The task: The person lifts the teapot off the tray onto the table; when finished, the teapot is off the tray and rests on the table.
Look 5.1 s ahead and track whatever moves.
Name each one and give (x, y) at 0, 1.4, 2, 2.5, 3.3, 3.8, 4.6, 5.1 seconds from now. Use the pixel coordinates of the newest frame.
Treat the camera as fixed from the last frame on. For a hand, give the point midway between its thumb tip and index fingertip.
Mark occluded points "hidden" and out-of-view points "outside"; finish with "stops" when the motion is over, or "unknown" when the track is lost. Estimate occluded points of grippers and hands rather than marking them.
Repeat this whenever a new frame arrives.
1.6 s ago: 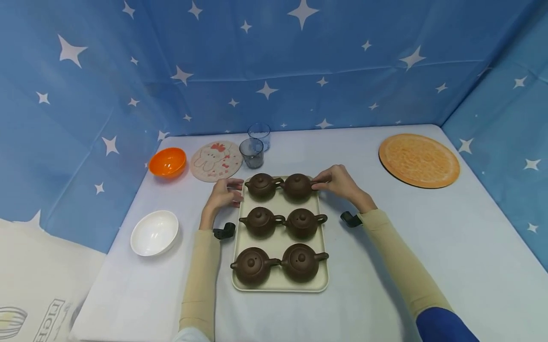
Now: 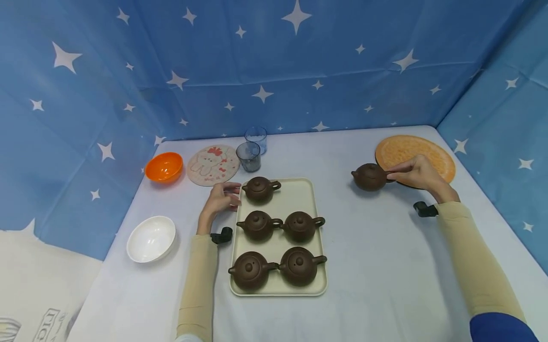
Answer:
brown clay teapot: (259, 190) (259, 190) (259, 190) (259, 190) (259, 190) (259, 190) (278, 178) (313, 170)
right hand: (392, 174) (373, 161) (302, 170) (286, 182) (278, 187) (275, 187) (295, 174) (331, 167)

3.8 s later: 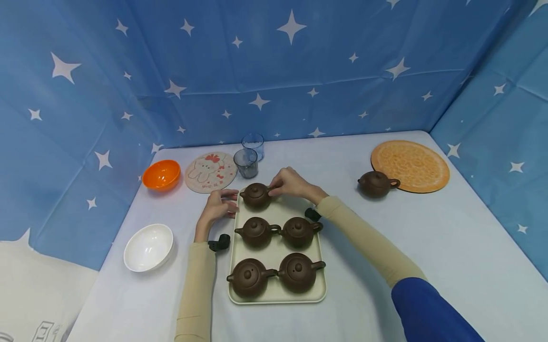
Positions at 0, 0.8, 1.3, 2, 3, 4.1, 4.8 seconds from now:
brown clay teapot: (257, 196) (275, 183) (310, 175) (322, 182) stops
right hand: (272, 192) (292, 180) (328, 172) (341, 178) (335, 176) (311, 220) (315, 229)

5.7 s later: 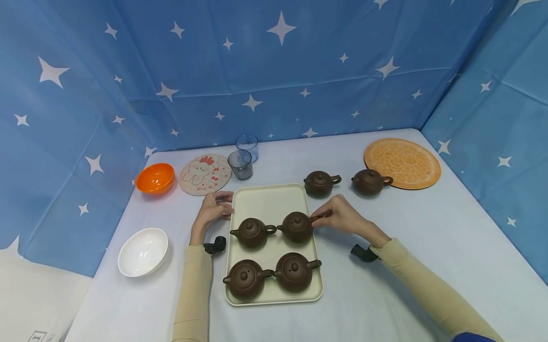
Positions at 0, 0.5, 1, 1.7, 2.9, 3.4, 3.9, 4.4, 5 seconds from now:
brown clay teapot: (297, 227) (335, 212) (370, 209) (380, 210) stops
right hand: (316, 223) (358, 210) (392, 207) (404, 208) (347, 197) (291, 212) (271, 226) (268, 233) (268, 230)

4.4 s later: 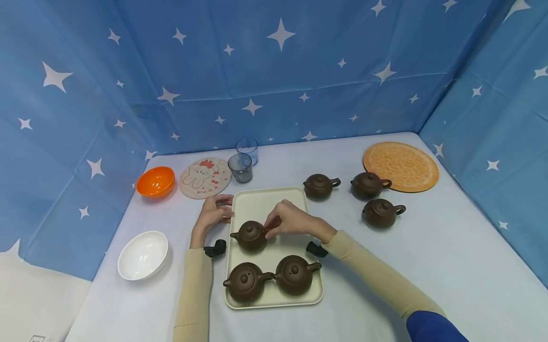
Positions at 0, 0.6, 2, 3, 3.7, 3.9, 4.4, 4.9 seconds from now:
brown clay teapot: (252, 236) (252, 236) (320, 212) (325, 214) stops
right hand: (269, 235) (268, 233) (340, 209) (344, 211) (342, 205) (337, 208) (319, 236) (312, 265)

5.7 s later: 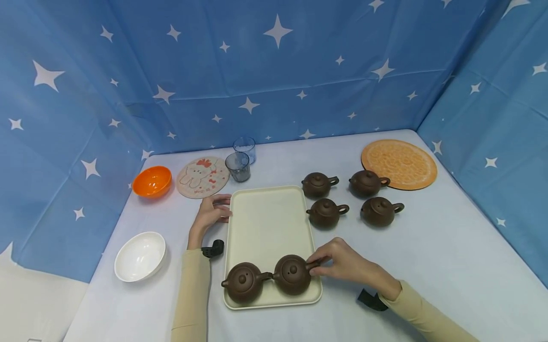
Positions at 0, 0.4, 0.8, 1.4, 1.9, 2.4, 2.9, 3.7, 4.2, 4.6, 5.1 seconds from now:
brown clay teapot: (292, 274) (292, 274) (292, 274) (313, 261) (368, 242) (394, 244) (396, 247) stops
right hand: (312, 271) (312, 272) (311, 270) (336, 256) (394, 242) (421, 243) (422, 246) (410, 237) (332, 236) (283, 262) (269, 281)

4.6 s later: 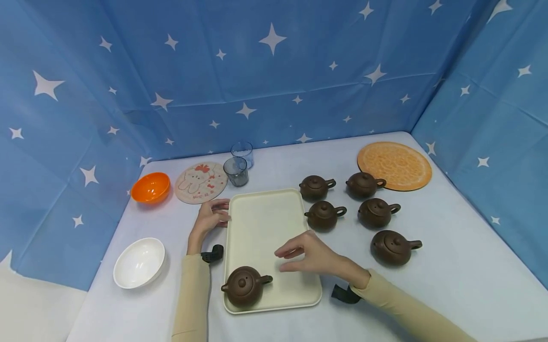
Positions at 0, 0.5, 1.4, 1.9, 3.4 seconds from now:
brown clay teapot: (244, 286) (244, 286) (244, 286) (265, 270) (332, 254)
right hand: (282, 263) (268, 283) (263, 282) (285, 265) (353, 253)

